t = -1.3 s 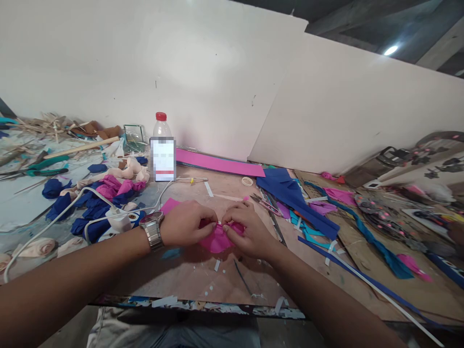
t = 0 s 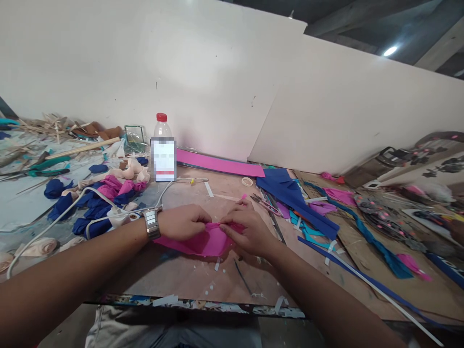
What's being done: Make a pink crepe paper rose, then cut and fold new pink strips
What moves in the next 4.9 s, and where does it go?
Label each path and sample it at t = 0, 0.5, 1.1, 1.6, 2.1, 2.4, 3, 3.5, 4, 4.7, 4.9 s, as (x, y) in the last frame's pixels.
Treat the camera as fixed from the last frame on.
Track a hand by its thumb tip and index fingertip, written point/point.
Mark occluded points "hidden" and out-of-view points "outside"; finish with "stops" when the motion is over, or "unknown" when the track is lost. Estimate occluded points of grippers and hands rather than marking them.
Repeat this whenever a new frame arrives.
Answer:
pink crepe paper strip: (211, 243) (208, 245) (202, 246) (205, 245) (206, 244) (210, 242) (216, 243) (210, 247) (209, 248) (203, 249) (201, 249)
left hand: (203, 228)/(203, 237) (204, 228)/(205, 237) (218, 224)/(208, 232) (220, 225)/(210, 232) (219, 224)/(213, 231) (219, 224)/(213, 230) (218, 229)/(215, 233) (215, 231)/(212, 236) (212, 230)/(208, 237) (207, 231)/(205, 240) (207, 232)/(201, 240)
right hand: (221, 225)/(219, 229) (222, 227)/(217, 231) (222, 226)/(219, 228) (221, 224)/(219, 226) (220, 225)/(220, 228) (219, 224)/(219, 228) (223, 228)/(222, 232) (223, 231)/(221, 233) (224, 231)/(224, 234) (218, 234)/(218, 235) (218, 232)/(217, 236)

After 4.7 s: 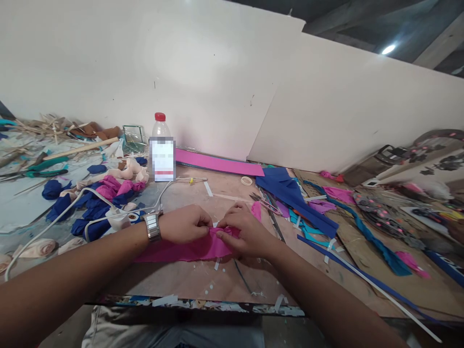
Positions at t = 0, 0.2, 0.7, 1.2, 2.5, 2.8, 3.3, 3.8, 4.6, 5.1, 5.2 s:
pink crepe paper strip: (203, 248) (201, 248) (198, 248) (200, 240) (208, 228) (204, 234) (199, 242) (194, 248) (189, 249) stops
left hand: (207, 230)/(204, 239) (207, 231)/(201, 240) (202, 230)/(200, 238) (201, 220)/(210, 226) (199, 213)/(208, 216) (206, 216)/(207, 221) (213, 225)/(212, 230) (216, 231)/(205, 238) (206, 225)/(206, 236) (209, 228)/(208, 238) (208, 230)/(208, 237)
right hand: (217, 233)/(217, 235) (217, 231)/(217, 236) (220, 229)/(218, 232) (228, 221)/(226, 223) (229, 215)/(228, 217) (228, 218)/(226, 220) (223, 224)/(221, 227) (218, 229)/(215, 232) (217, 229)/(213, 231) stops

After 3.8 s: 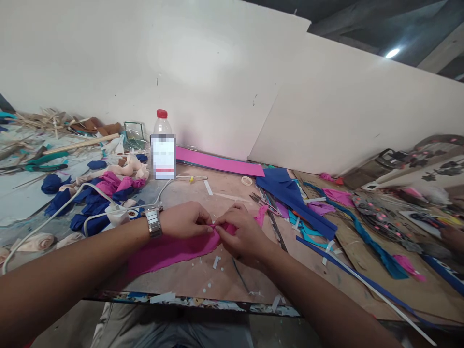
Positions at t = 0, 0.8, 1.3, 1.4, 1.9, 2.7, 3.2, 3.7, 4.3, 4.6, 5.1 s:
left hand: (215, 230)/(204, 237) (206, 224)/(205, 235) (208, 227)/(207, 236) (207, 228)/(207, 236) (213, 224)/(204, 235) (212, 222)/(206, 233) (213, 228)/(205, 236) (211, 226)/(209, 235) (214, 225)/(209, 234) (211, 228)/(207, 236) (205, 226)/(212, 238)

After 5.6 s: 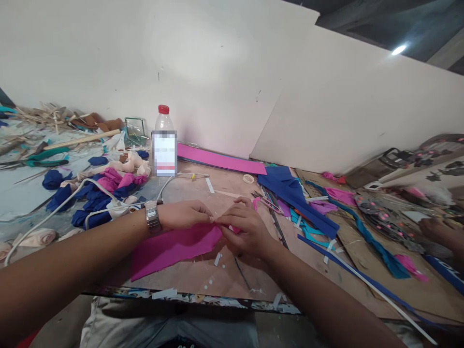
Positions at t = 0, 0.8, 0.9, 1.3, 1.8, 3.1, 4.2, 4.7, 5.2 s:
pink crepe paper strip: (192, 242) (192, 241) (192, 241) (190, 244) (190, 245) (214, 240) (204, 246) (196, 247) (193, 247)
right hand: (219, 223)/(214, 226) (223, 218)/(220, 220) (222, 219)/(219, 221) (220, 222)/(217, 228) (219, 222)/(218, 224) (224, 224)/(222, 227) (225, 226)/(225, 228) (221, 225)/(221, 229) (218, 225)/(217, 226)

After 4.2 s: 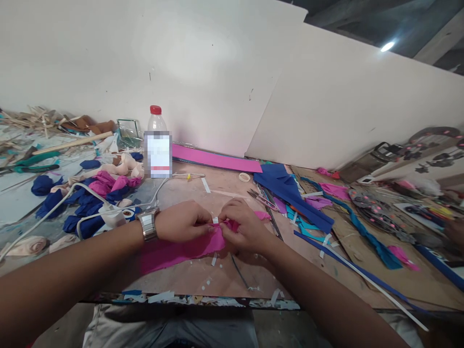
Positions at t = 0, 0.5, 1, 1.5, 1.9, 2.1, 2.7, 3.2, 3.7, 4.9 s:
pink crepe paper strip: (201, 246) (193, 248) (189, 248) (188, 247) (189, 246) (190, 245) (212, 235) (212, 239) (211, 240) (194, 248)
left hand: (213, 228)/(203, 235) (215, 227)/(198, 233) (208, 227)/(202, 235) (216, 223)/(205, 232) (215, 222)/(207, 231) (215, 221)/(207, 230) (214, 223)/(209, 226) (217, 222)/(213, 228) (209, 223)/(209, 229) (213, 226)/(203, 234)
right hand: (221, 226)/(221, 228) (217, 225)/(217, 229) (214, 225)/(213, 226) (216, 225)/(213, 227) (216, 224)/(212, 225) (216, 222)/(213, 224) (221, 221)/(219, 224) (222, 224)/(221, 226) (223, 223)/(221, 225) (217, 223)/(213, 228)

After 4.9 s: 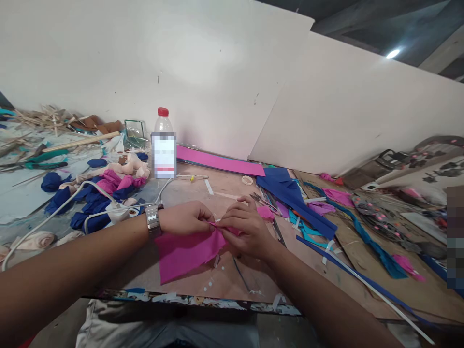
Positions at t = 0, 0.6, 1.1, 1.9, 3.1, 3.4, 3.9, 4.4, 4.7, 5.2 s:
pink crepe paper strip: (197, 248) (194, 248) (214, 237) (214, 240) (200, 246) (200, 246) (206, 243) (216, 238) (216, 239) (212, 241)
left hand: (216, 228)/(206, 235) (216, 224)/(209, 233) (215, 219)/(210, 226) (218, 222)/(213, 228) (214, 225)/(210, 233) (221, 221)/(210, 232) (216, 221)/(213, 227) (217, 222)/(218, 224) (218, 222)/(215, 224) (218, 224)/(211, 231)
right hand: (220, 225)/(216, 230) (219, 224)/(217, 227) (222, 221)/(220, 223) (226, 223)/(224, 225) (221, 224)/(218, 227) (221, 224)/(218, 227) (221, 221)/(220, 223) (225, 222)/(224, 224) stops

